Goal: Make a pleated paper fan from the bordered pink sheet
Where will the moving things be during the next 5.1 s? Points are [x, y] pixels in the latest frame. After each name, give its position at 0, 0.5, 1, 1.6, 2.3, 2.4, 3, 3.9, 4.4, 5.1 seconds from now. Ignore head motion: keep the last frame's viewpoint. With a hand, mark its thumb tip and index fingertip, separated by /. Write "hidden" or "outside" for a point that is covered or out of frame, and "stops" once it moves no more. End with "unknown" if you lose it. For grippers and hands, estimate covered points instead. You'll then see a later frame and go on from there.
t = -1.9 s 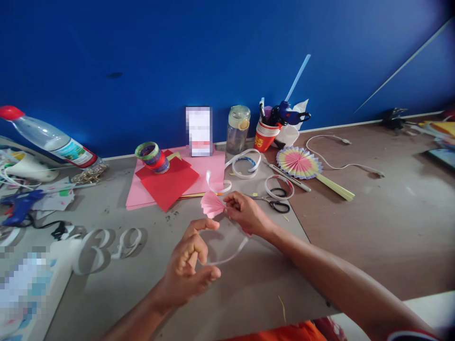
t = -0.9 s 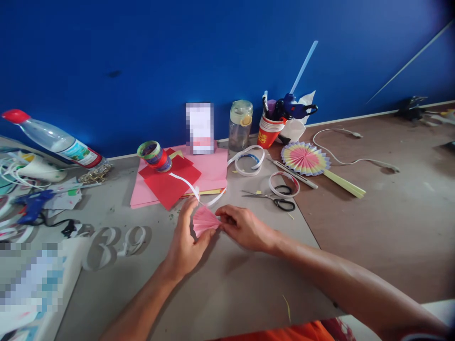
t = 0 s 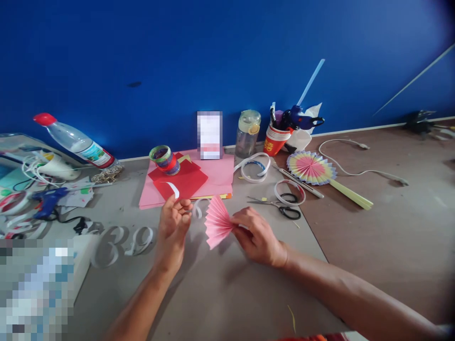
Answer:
pleated pink paper with red and yellow borders: [219, 223] [233, 230] [230, 242] [225, 245] [229, 288] [230, 287] [234, 283] [233, 272] [226, 271] [223, 254]
white double-sided tape strip: [174, 189] [195, 194] [208, 197] [196, 192] [218, 199] [221, 197] [232, 185] [233, 204] [236, 210] [237, 256]
left hand: [188, 212]/[180, 194] [209, 227]/[200, 197] [217, 245]/[212, 203] [214, 223]/[199, 199] [221, 252]/[219, 206] [222, 253]/[220, 207] [229, 249]/[216, 203] [236, 241]/[229, 218] [231, 236]/[222, 215] [222, 224]/[213, 212]
right hand: [233, 229]/[231, 219] [234, 232]/[231, 234] [230, 242]/[225, 245] [231, 228]/[224, 229] [217, 196]/[213, 202] [218, 199]/[215, 201] [222, 194]/[220, 201] [229, 223]/[223, 219] [227, 228]/[221, 225] [239, 284]/[223, 288]

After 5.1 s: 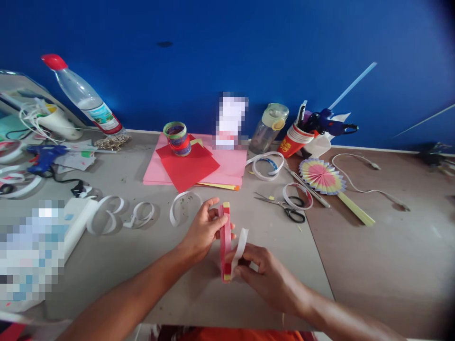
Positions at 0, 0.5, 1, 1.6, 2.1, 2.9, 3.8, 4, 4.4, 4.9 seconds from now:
pleated pink paper with red and yellow borders: [227, 242] [226, 242] [225, 238] [224, 237] [225, 241] [210, 243] [224, 247] [218, 246] [217, 244] [211, 247]
white double-sided tape strip: [241, 246] [237, 256] [248, 250] [250, 230] [247, 227] [219, 237] [240, 225] [226, 233] [239, 224] [232, 216]
left hand: [230, 213]/[219, 200] [230, 214]/[219, 201] [226, 216]/[223, 197] [224, 215]/[220, 195] [225, 221]/[224, 201] [221, 216]/[218, 198] [222, 214]/[224, 200] [220, 215]/[226, 210] [219, 215]/[226, 216] [221, 215]/[225, 211]
right hand: [240, 273]/[224, 274] [233, 270]/[225, 282] [237, 268]/[229, 269] [239, 247]/[234, 244] [235, 247]/[230, 243] [213, 257]/[208, 261] [231, 251]/[224, 253] [222, 257]/[214, 256] [233, 248]/[227, 247] [228, 233]/[223, 229]

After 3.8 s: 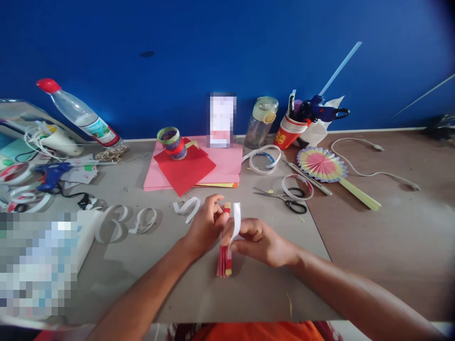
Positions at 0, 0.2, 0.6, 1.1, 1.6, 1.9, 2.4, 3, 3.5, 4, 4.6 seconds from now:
pleated pink paper with red and yellow borders: [225, 244] [220, 244] [218, 242] [213, 245] [210, 246] [209, 245] [210, 242] [224, 238] [222, 243] [209, 240] [212, 240]
white double-sided tape strip: [236, 222] [225, 231] [237, 221] [229, 213] [228, 215] [223, 225] [219, 234] [237, 216] [229, 223] [227, 220] [215, 236]
left hand: [222, 213]/[223, 199] [220, 214]/[226, 208] [219, 214]/[226, 214] [221, 214]/[225, 209] [219, 219]/[229, 216] [215, 222]/[226, 227] [213, 219]/[229, 221] [217, 216]/[226, 217] [220, 221]/[221, 221] [208, 221]/[210, 226] [209, 239]/[219, 225]
right hand: [228, 248]/[222, 250] [221, 254]/[215, 254] [232, 245]/[227, 244] [227, 231]/[222, 228] [224, 235]/[223, 234] [222, 247]/[222, 247] [223, 250]/[223, 259] [232, 238]/[231, 242] [227, 248]/[225, 249] [221, 238]/[220, 238] [214, 258]/[208, 259]

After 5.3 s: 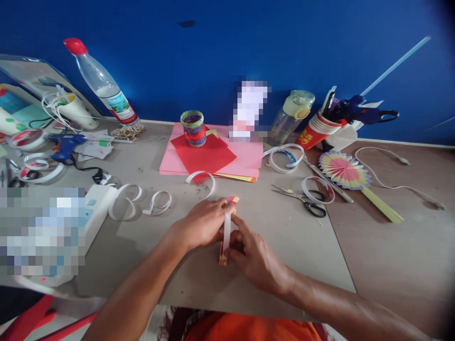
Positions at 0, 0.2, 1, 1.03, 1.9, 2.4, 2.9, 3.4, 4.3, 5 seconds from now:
right hand: [230, 253]/[224, 217] [229, 252]/[228, 215] [230, 252]/[227, 217] [230, 251]/[227, 217] [234, 253]/[228, 225] [231, 252]/[224, 228] [230, 250]/[223, 230] [230, 250]/[223, 228] [237, 242]/[229, 219] [235, 231]/[229, 208]

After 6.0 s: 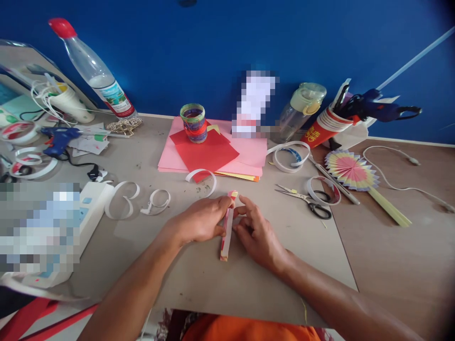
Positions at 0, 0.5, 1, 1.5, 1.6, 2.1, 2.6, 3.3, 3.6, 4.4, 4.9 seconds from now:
left hand: [224, 230]/[232, 211] [223, 230]/[228, 215] [222, 229]/[230, 213] [223, 233]/[229, 216] [223, 233]/[230, 215] [224, 233]/[237, 206] [224, 232]/[233, 215] [226, 227]/[234, 210] [228, 223]/[234, 210] [227, 217]/[234, 202] [228, 217]/[229, 208]
right hand: [241, 226]/[239, 197] [239, 223]/[234, 197] [239, 222]/[235, 200] [237, 221]/[233, 201] [237, 222]/[232, 201] [242, 227]/[238, 209] [238, 221]/[232, 202] [237, 220]/[230, 200] [238, 221]/[230, 199] [239, 220]/[233, 196] [238, 219]/[235, 194]

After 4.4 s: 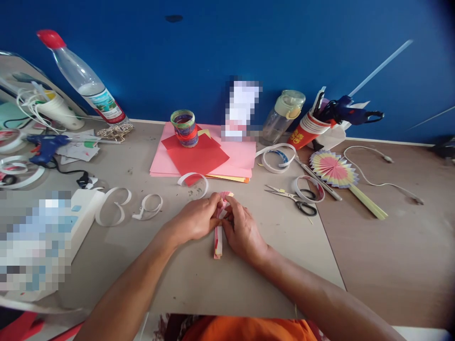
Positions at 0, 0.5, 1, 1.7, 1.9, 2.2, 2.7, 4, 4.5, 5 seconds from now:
pleated pink paper with red and yellow borders: [220, 226] [219, 226] [220, 227] [222, 228] [223, 228] [222, 228] [223, 227] [241, 224] [226, 199] [224, 193]
white double-sided tape strip: [220, 233] [218, 232] [220, 232] [223, 236] [224, 236] [222, 235] [222, 233] [241, 233] [228, 207] [229, 203]
left hand: [219, 218]/[225, 204] [219, 218]/[220, 210] [217, 221]/[218, 210] [218, 223]/[218, 211] [218, 224]/[218, 212] [219, 223]/[219, 211] [220, 223]/[219, 210] [244, 209]/[232, 193] [227, 191]/[218, 182] [228, 191]/[219, 193]
right hand: [230, 221]/[223, 198] [230, 220]/[226, 196] [232, 217]/[228, 195] [232, 214]/[229, 195] [231, 213]/[228, 194] [231, 211]/[229, 191] [240, 208]/[240, 184] [249, 198]/[245, 176] [229, 216]/[230, 189] [231, 215]/[226, 216]

